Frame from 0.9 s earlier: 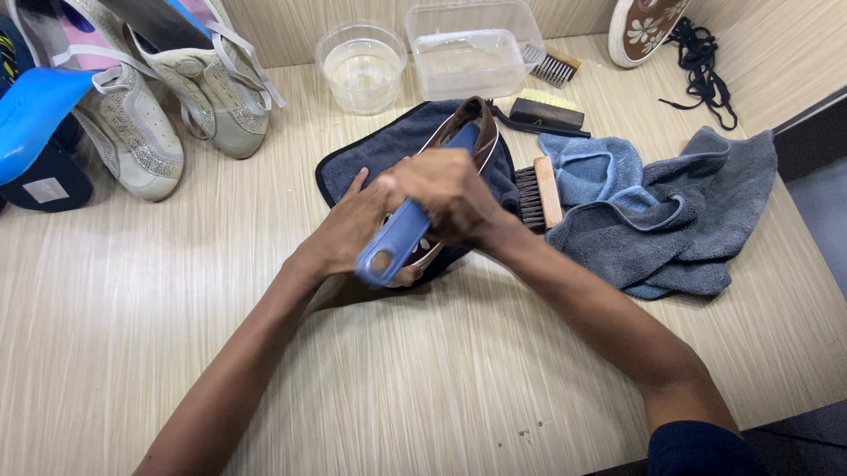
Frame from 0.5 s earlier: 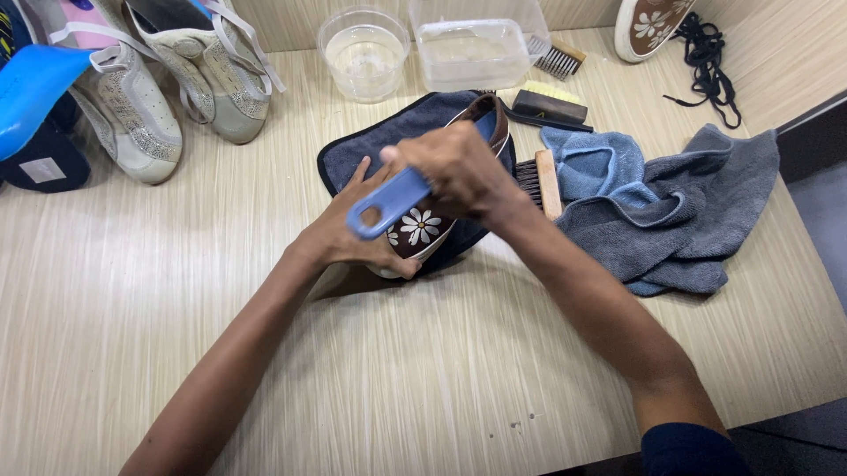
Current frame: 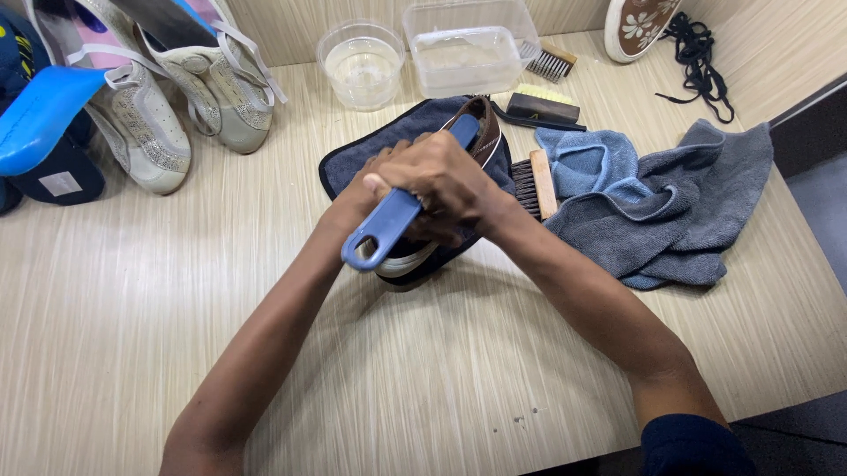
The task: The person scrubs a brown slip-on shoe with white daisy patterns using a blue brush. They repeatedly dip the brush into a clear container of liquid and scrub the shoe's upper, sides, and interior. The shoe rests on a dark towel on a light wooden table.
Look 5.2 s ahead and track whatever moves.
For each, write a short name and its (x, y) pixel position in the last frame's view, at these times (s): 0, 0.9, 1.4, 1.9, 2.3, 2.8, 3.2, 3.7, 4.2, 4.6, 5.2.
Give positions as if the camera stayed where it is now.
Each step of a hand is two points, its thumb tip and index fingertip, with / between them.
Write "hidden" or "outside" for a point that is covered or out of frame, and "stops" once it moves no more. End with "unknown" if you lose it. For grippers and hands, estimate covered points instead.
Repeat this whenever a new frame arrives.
brown slip-on shoe with white daisies: (443, 192) (445, 186) (449, 187) (427, 189) (410, 182) (389, 168) (388, 167) (388, 165) (392, 168) (391, 167) (408, 162)
long-handled blue brush: (421, 185) (426, 207) (430, 214) (570, 132) (561, 131) (539, 130) stops
small thin black brush: (540, 124) (540, 124) (540, 124) hidden hidden hidden hidden (526, 91) (504, 33) (499, 28) (439, 158)
dark block brush with pale yellow bristles: (544, 107) (544, 107) (544, 107) (544, 107) (544, 107) (525, 101) (519, 100) (529, 97) (534, 91) stops
left hand: (417, 230)/(419, 166) (447, 198)/(441, 138) (443, 184)/(446, 129) (448, 232)/(446, 153) (386, 176)/(412, 170) (368, 178)/(386, 162) (380, 173)/(385, 146) (362, 142)/(356, 135) (407, 165)/(362, 139) (396, 210)/(361, 128) (396, 209)/(367, 123)
right hand: (377, 211)/(390, 194) (373, 209)/(405, 221) (385, 223)/(412, 225) (497, 113)/(557, 136) (515, 100)/(537, 141) (519, 123)/(520, 96) (526, 126)/(523, 109) (525, 76)/(526, 85) (504, 35)/(517, 32) (500, 18)/(520, 23) (443, 154)/(465, 141)

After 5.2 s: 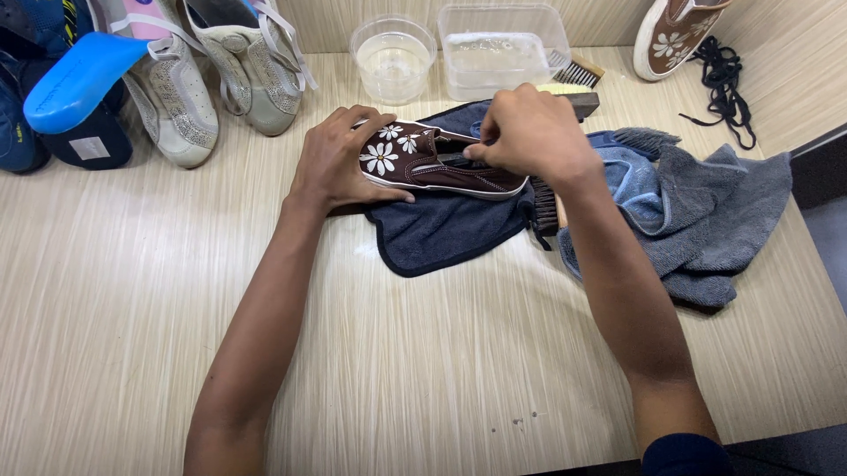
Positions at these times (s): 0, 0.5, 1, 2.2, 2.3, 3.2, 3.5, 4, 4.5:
small thin black brush: (461, 159) (465, 155) (469, 150) (458, 159) (470, 154) (457, 147) (461, 149) (459, 145) (457, 141)
left hand: (414, 205)/(394, 118) (407, 205)/(392, 123) (414, 202)/(397, 122) (420, 203)/(408, 121) stops
right hand: (465, 156)/(488, 144) (431, 156)/(429, 151) (484, 153)/(478, 157) (459, 151)/(457, 168) (482, 150)/(478, 169) (455, 161)/(454, 165) (466, 150)/(465, 159) (459, 149)/(450, 141) (463, 140)/(457, 144)

